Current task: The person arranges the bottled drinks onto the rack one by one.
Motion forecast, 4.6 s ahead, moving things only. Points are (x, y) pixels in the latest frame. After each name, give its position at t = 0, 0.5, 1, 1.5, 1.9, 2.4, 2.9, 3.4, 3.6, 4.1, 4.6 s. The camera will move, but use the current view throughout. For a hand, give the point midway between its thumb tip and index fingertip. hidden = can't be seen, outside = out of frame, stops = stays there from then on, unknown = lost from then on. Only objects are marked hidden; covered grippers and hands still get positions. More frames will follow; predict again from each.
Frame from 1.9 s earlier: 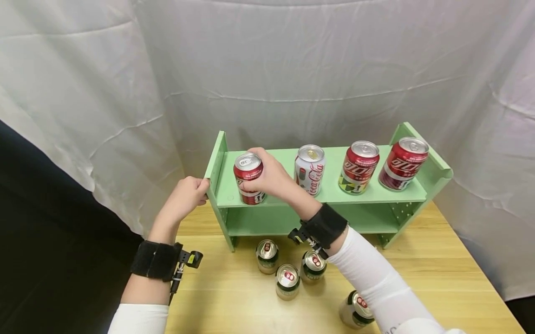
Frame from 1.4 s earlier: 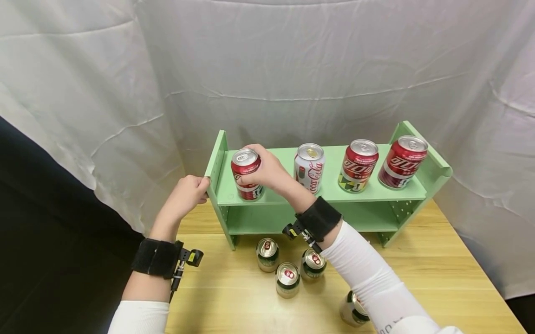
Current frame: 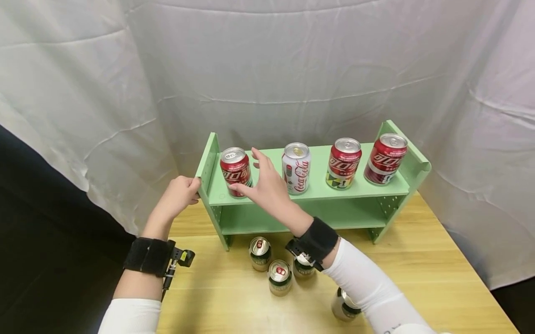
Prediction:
right hand: (244, 166) (246, 191) (252, 211) (264, 224) (278, 233) (303, 243) (330, 258) (344, 270) (345, 275) (346, 287) (349, 293)

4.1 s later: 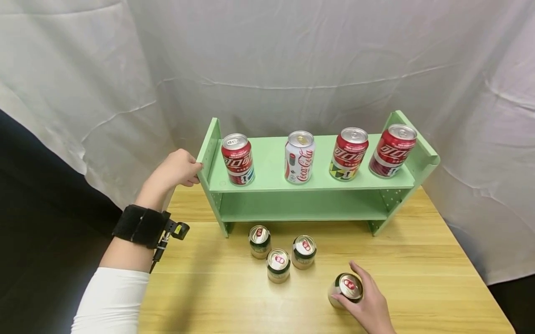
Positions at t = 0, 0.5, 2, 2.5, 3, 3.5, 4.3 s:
green and gold can: (345, 290) (346, 289) (351, 285) (356, 265) (360, 242) (369, 218) (368, 206)
right hand: (344, 279) (347, 285) (348, 282) (357, 265) (360, 242) (371, 218) (369, 204)

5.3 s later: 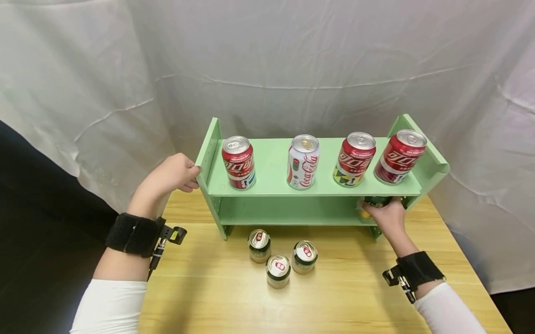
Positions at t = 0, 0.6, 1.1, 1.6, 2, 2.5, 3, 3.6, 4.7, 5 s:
right hand: (376, 194) (378, 198) (379, 216) (366, 232) (350, 240) (331, 246) (318, 246) (311, 247) (304, 253) (303, 253)

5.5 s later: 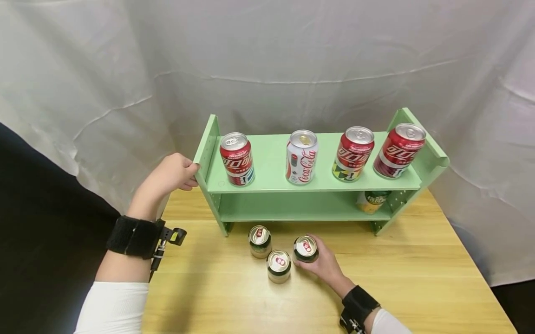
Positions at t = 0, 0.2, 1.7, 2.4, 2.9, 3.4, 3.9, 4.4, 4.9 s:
green and gold can: (305, 250) (307, 249) (314, 215) (322, 209) (333, 206) (336, 203) stops
right hand: (304, 249) (306, 248) (312, 213) (322, 208) (333, 201) (338, 190) (340, 189) (341, 197) (354, 211)

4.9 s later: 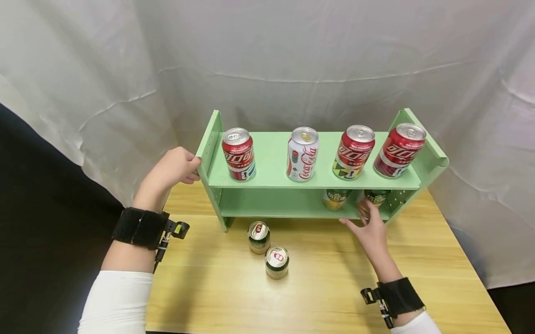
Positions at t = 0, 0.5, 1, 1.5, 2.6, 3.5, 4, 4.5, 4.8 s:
right hand: (354, 209) (345, 222) (325, 227) (306, 235) (275, 248) (272, 258) (274, 259) (274, 259) (276, 255)

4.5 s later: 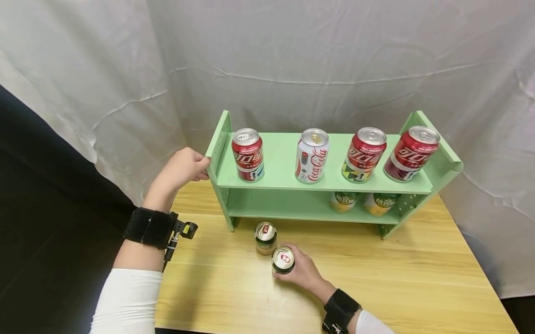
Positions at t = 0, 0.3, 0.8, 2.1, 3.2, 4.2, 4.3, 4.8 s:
green and gold can: (283, 263) (285, 259) (293, 243) (301, 211) (302, 205) stops
right hand: (280, 260) (282, 256) (290, 242) (300, 210) (300, 194) (303, 189) (303, 192) (312, 205)

